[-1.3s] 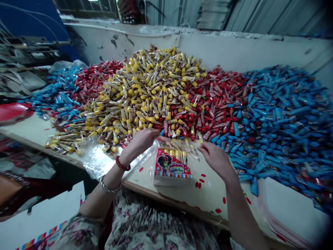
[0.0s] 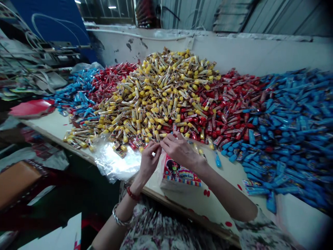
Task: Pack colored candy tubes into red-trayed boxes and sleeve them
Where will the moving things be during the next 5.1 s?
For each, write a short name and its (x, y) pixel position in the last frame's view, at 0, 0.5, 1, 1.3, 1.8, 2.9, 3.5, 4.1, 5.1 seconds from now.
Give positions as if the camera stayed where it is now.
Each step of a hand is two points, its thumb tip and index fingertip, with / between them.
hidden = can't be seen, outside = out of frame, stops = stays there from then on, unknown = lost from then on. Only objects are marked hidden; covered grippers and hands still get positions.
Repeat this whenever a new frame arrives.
filled red candy box in clear sleeve: (181, 172) (182, 172) (182, 171) (182, 171) (183, 170) (182, 165) stops
left hand: (162, 147)/(165, 150) (157, 145)/(159, 146) (155, 147)/(156, 146) (154, 150)/(153, 143) (178, 179)/(185, 170) (179, 175)/(182, 169) (179, 183)/(182, 170) (177, 167)/(175, 169) (153, 162)/(166, 154)
right hand: (164, 146)/(162, 146) (295, 158)/(287, 156) unknown

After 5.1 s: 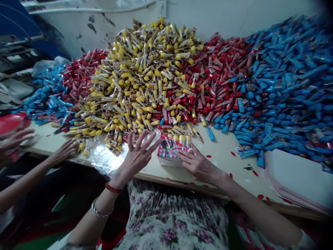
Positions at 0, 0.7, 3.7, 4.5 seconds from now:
filled red candy box in clear sleeve: (174, 150) (177, 149) (174, 169) (199, 189)
left hand: (146, 152)/(156, 141) (149, 149)/(145, 137) (156, 152)/(156, 144) (183, 175)/(177, 167)
right hand: (187, 165)/(182, 167) (194, 173)/(190, 166) (216, 189)/(209, 180) unknown

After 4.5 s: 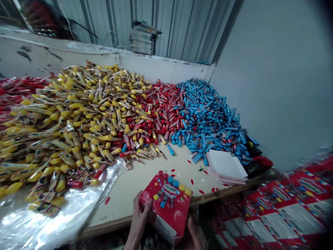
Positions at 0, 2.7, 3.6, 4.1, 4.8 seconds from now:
left hand: (150, 197)/(145, 193) (158, 221)/(166, 203) (135, 246)/(139, 223) outside unknown

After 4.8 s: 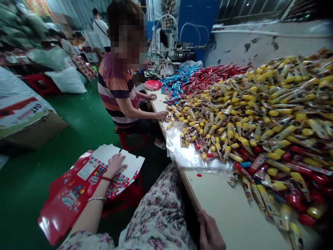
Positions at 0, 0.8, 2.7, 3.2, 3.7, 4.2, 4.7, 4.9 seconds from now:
red printed folding carton with white flaps: (88, 186) (142, 181) outside (238, 241) (228, 222) (227, 216) (221, 218) (226, 223)
left hand: (125, 163)/(125, 156) (150, 158)/(144, 161) unknown
right hand: (200, 221)/(197, 209) (183, 203)/(193, 177) outside outside outside (221, 249)/(235, 232) outside/(230, 237) outside/(229, 246)

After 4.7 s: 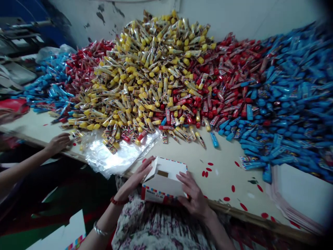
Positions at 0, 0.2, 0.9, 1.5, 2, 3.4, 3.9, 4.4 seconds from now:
red printed folding carton with white flaps: (164, 181) (166, 182) (168, 181) (166, 186) (164, 188) (153, 189) (174, 146) (170, 153)
right hand: (178, 196)/(175, 184) (181, 201)/(176, 192) (179, 194)/(181, 178) (179, 197)/(179, 187) (158, 212)/(160, 189) (209, 198)/(203, 184) (269, 173)/(280, 171) (278, 182)/(274, 187)

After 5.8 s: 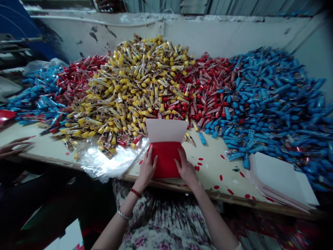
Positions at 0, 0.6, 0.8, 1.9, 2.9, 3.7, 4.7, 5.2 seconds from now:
red printed folding carton with white flaps: (166, 149) (166, 149) (166, 149) (166, 149) (166, 149) (171, 152) (156, 145) (157, 146)
red tray insert with white underside: (166, 159) (166, 161) (167, 161) (168, 165) (170, 165) (168, 164) (157, 157) (157, 157)
handful of blue candy tubes: hidden hidden hidden hidden hidden (221, 127) (220, 126) (208, 146)
left hand: (157, 157)/(152, 146) (159, 155)/(154, 146) (156, 156)/(154, 147) (160, 153)/(158, 148) (163, 161)/(162, 152) (177, 170)/(178, 159) (167, 164)/(167, 152) (168, 165)/(168, 153)
right hand: (176, 160)/(178, 150) (176, 157)/(182, 148) (175, 155)/(181, 146) (177, 157)/(179, 151) (169, 163)/(170, 152) (182, 176)/(178, 168) (220, 118)/(224, 117) (198, 142)/(197, 137)

